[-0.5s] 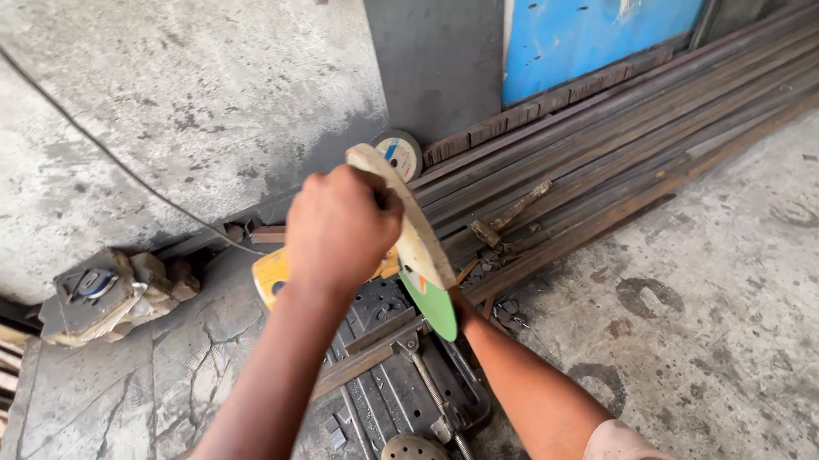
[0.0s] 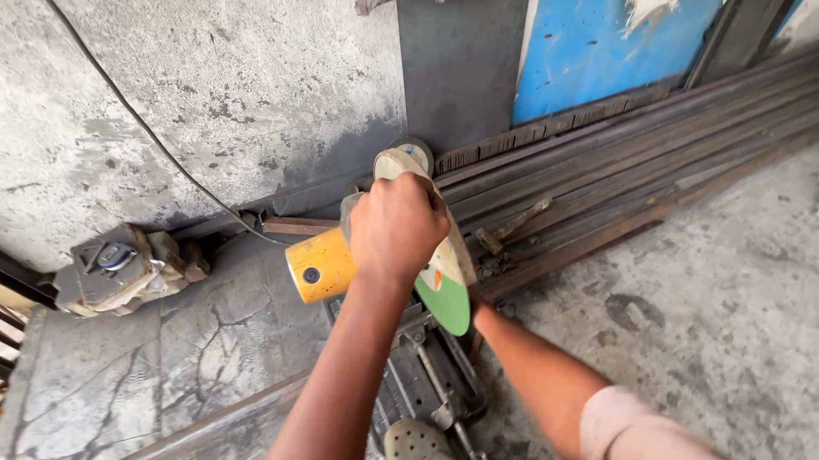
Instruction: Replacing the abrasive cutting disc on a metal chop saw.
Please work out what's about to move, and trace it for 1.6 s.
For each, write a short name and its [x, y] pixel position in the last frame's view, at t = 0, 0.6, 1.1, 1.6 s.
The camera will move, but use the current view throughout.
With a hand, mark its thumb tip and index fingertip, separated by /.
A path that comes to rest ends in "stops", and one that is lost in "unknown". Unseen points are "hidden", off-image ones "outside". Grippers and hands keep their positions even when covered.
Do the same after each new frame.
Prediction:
yellow chop saw with green disc: [403, 249] [412, 283] [389, 279] [352, 249]
left hand: [432, 195]/[425, 202] [450, 227]/[442, 229] [431, 181]/[421, 190] [372, 101]/[361, 76]
right hand: [495, 266]/[488, 266] [480, 270]/[472, 265] [505, 354]/[512, 370] [552, 202]/[542, 184]

